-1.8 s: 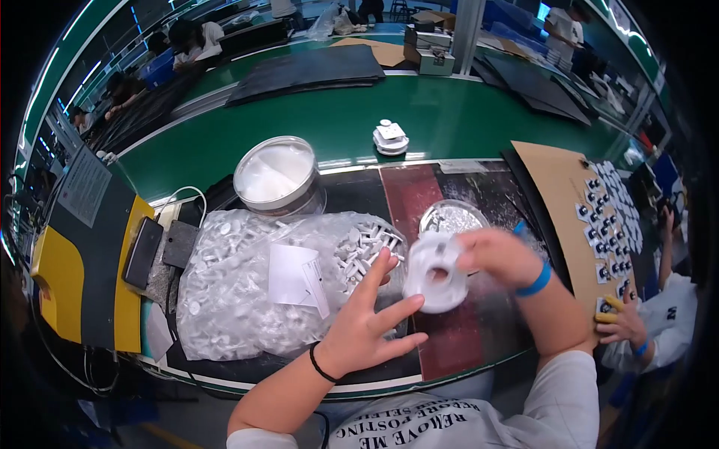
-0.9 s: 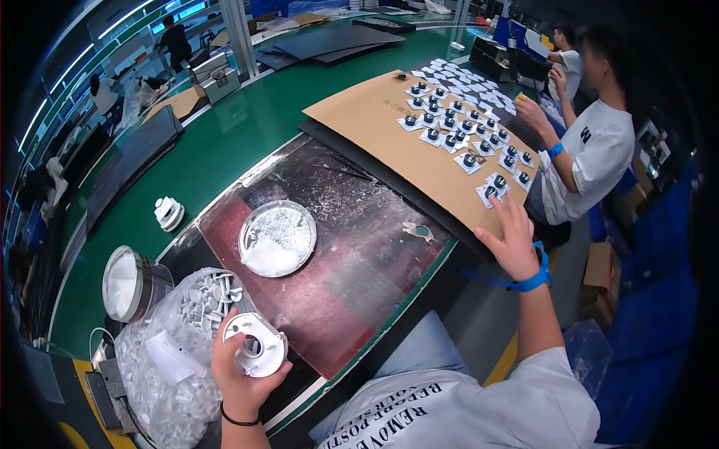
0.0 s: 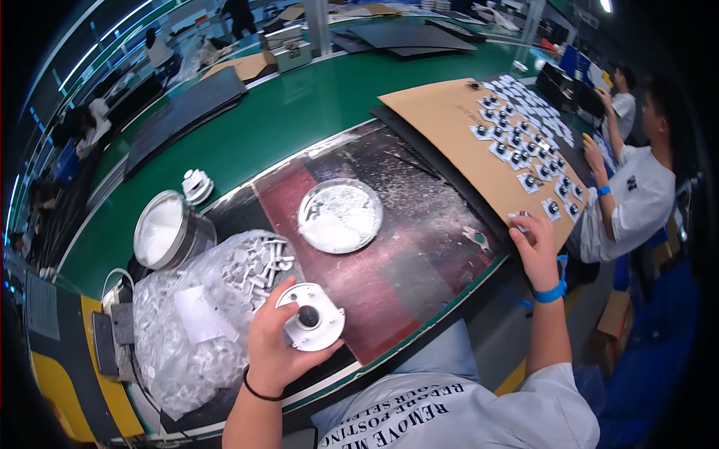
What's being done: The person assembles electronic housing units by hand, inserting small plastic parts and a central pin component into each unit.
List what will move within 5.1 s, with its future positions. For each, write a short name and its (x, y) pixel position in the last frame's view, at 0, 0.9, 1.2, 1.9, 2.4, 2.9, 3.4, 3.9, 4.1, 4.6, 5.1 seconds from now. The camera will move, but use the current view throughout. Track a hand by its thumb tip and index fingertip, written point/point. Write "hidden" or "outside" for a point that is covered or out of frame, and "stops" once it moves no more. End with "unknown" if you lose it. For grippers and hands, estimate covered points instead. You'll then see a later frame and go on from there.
round white plastic housing: (309, 318) (286, 292) (284, 290) (301, 299) (302, 300) (303, 300) (302, 299) (297, 298) (275, 290) (274, 292) (284, 295)
square white circuit board with black knob: (520, 221) (252, 293) (274, 279) (283, 298) (286, 299) (286, 299) (285, 297) (281, 299) (255, 287) (255, 290) (272, 289)
left hand: (337, 342)/(296, 303) (320, 312)/(258, 274) (320, 311)/(259, 273) (330, 320)/(274, 274) (330, 320)/(269, 272) (331, 324)/(280, 281) (330, 321)/(280, 282) (326, 324)/(287, 290) (309, 318)/(259, 286) (308, 319)/(254, 286) (313, 322)/(266, 292)
right hand: (513, 235)/(515, 220) (312, 292)/(308, 296) (327, 269)/(324, 275) (303, 280)/(301, 258) (307, 283)/(309, 267) (304, 282)/(306, 270) (304, 283)/(309, 270) (302, 276)/(302, 266) (304, 274)/(293, 260) (307, 327)/(300, 321) (360, 201)/(361, 194)

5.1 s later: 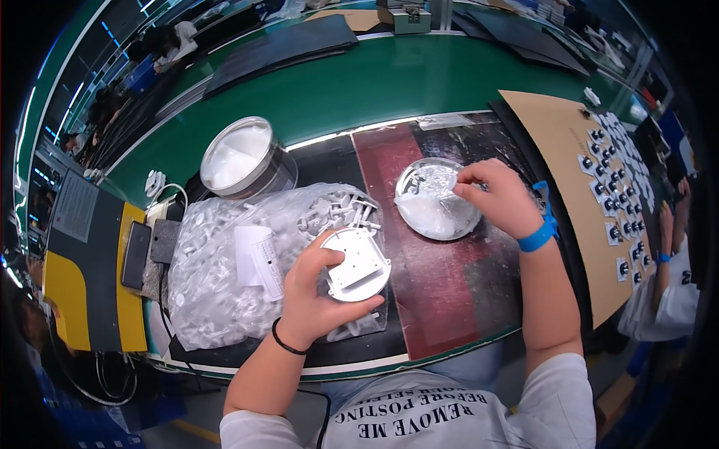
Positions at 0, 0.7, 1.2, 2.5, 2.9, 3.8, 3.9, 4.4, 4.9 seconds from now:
round white plastic housing: (355, 265) (350, 266) (352, 264) (387, 289) (386, 289) (363, 277) (365, 270) (402, 90) (343, 106)
round white plastic housing: (591, 97) (591, 97) (591, 97) (591, 97) (591, 97) (591, 97) (591, 97) (591, 97) (521, 127)
square white circuit board with black knob: (353, 258) (349, 259) (350, 257) (390, 288) (389, 289) (367, 282) (369, 275) (401, 86) (342, 100)
white plastic pin with round head: (452, 184) hidden hidden (387, 240) (386, 239) (353, 254) (358, 250) (395, 71) (338, 88)
left hand: (375, 300)/(338, 256) (369, 301)/(334, 256) (371, 300)/(336, 255) (398, 324)/(381, 278) (398, 323)/(381, 279) (391, 310)/(363, 272) (393, 307)/(367, 270) (390, 308)/(352, 266) (374, 306)/(358, 261)
right hand: (460, 191)/(462, 183) (448, 204)/(450, 201) (450, 201)/(452, 200) (394, 251)/(378, 241) (394, 250)/(378, 240) (382, 283)/(380, 227) (388, 279)/(384, 218) (411, 98)/(427, 93) (502, 83)/(506, 80)

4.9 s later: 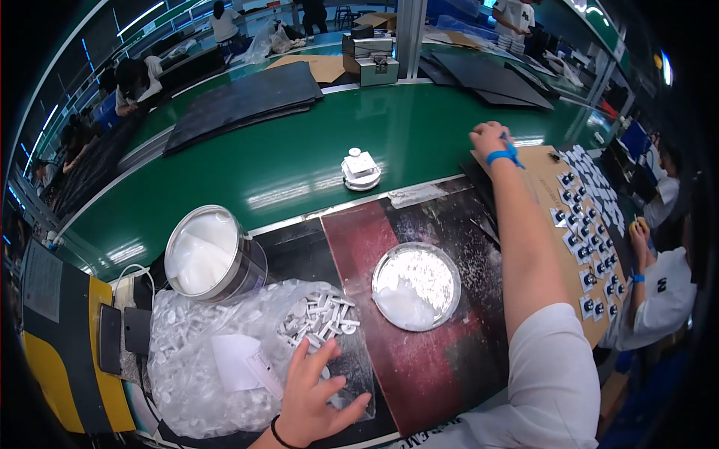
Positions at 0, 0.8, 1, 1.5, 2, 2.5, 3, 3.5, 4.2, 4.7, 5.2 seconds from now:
round white plastic housing: (484, 208) (382, 302) (376, 383) (398, 410) (387, 411) (377, 397) (361, 382) (366, 378) (363, 379) (322, 371) (328, 371)
square white circuit board with black knob: (586, 305) (586, 305) (586, 305) (586, 305) (586, 304) (542, 336) (359, 391) (367, 388) (364, 389) (318, 370) (321, 371)
left hand: (362, 396)/(346, 371) (374, 398)/(356, 380) (393, 412)/(391, 383) (392, 420)/(405, 399) (380, 415)/(391, 395) (381, 407)/(382, 380) (379, 391)/(339, 361) (379, 390)/(355, 363) (381, 395)/(353, 378) (352, 383)/(308, 362) (356, 382)/(314, 358)
right hand: (474, 137)/(478, 132) (413, 292)/(396, 268) (399, 385)/(382, 366) (551, 341)/(578, 311) (560, 318)/(579, 296) (539, 334)/(539, 309) (365, 379)/(358, 358) (369, 373)/(368, 354) (368, 372)/(366, 356) (386, 354)/(378, 347) (348, 380)/(335, 371)

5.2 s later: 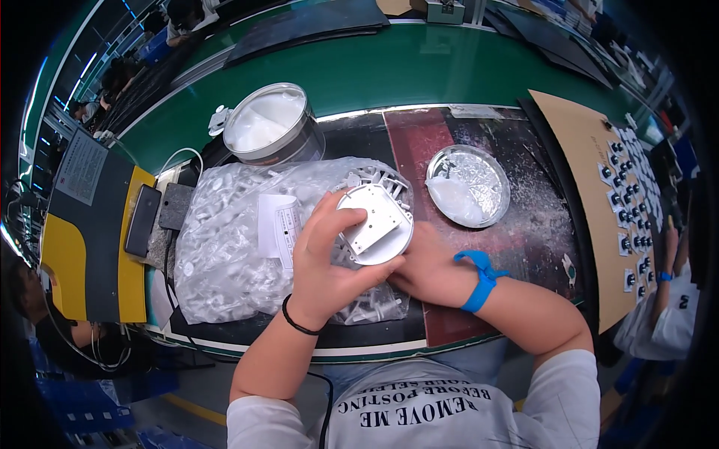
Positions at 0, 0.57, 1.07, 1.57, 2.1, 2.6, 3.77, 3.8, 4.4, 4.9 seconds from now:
square white circuit board with black knob: (370, 219) (379, 221) (387, 222) (384, 218) (391, 217) (393, 218) stops
white plastic pin with round head: hidden hidden hidden hidden (517, 163) (511, 178) hidden hidden hidden (515, 176)
right hand: (384, 275)/(373, 260) (388, 276)/(377, 253) (401, 259)/(398, 239) (455, 205)/(455, 196) (480, 180)/(482, 176) (476, 186)/(477, 182) (476, 188)/(476, 182) (475, 188)/(476, 183) (474, 187)/(474, 184) (479, 180)/(479, 178)

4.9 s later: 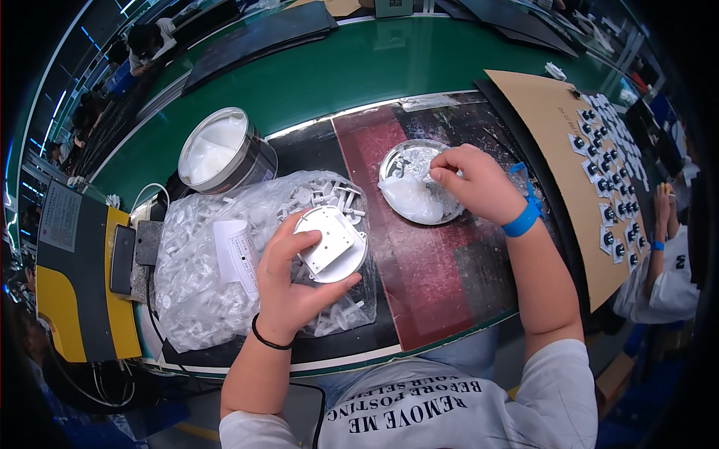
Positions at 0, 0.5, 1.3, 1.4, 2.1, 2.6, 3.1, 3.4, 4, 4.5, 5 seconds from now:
round white plastic housing: (332, 244) (332, 244) (376, 281) (377, 280) (336, 241) (367, 63) (354, 61) stops
round white plastic housing: (555, 71) (555, 71) (555, 71) (555, 71) (555, 71) (555, 71) (490, 50) (480, 41) outside (414, 332) (382, 320)
square white circuit board with black knob: (327, 240) (328, 240) (379, 279) (380, 278) (337, 247) (362, 56) (352, 53) stops
white plastic pin with round head: (428, 177) (419, 166) (359, 231) (359, 236) (322, 215) (358, 44) (350, 43) stops
right hand: (436, 174)/(437, 171) (436, 170)/(433, 161) (377, 236)/(361, 228) (378, 240)/(361, 226) (385, 243)/(381, 184) (389, 73)/(398, 82) (476, 63)/(489, 71) (456, 68)/(471, 69) (400, 89)/(376, 64) (386, 297)/(365, 268) (490, 323)/(488, 279)

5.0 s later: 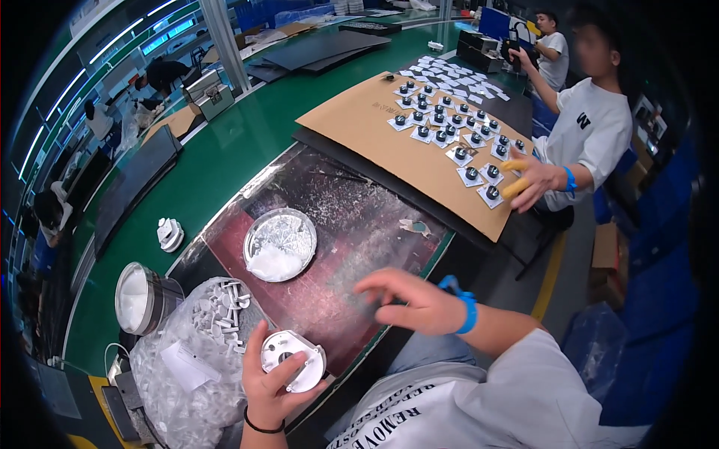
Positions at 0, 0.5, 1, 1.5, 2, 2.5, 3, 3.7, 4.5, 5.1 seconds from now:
round white plastic housing: (292, 360) (285, 346) (272, 338) (243, 338) (275, 335) (271, 333) (230, 338) (235, 334) (240, 337) (242, 337)
square white circuit board with black knob: (491, 195) (491, 195) (416, 256) (257, 328) (269, 336) (264, 337) (203, 341) (221, 333) (228, 335) (229, 335)
left hand: (325, 384)/(300, 355) (317, 369)/(276, 342) (320, 354)/(248, 325) (294, 344)/(221, 319) (299, 349)/(242, 319) (298, 352)/(251, 324) (262, 360)/(189, 339) (271, 352)/(209, 331) (276, 354)/(215, 332) (278, 355)/(219, 333)
right hand: (379, 318)/(359, 287) (483, 223)/(490, 202) (419, 258)/(412, 235) (256, 326)/(243, 309) (270, 333)/(259, 315) (264, 327)/(259, 313) (276, 353)/(258, 345) (271, 329)/(262, 322) (289, 235)/(292, 229) (290, 239)/(294, 236)

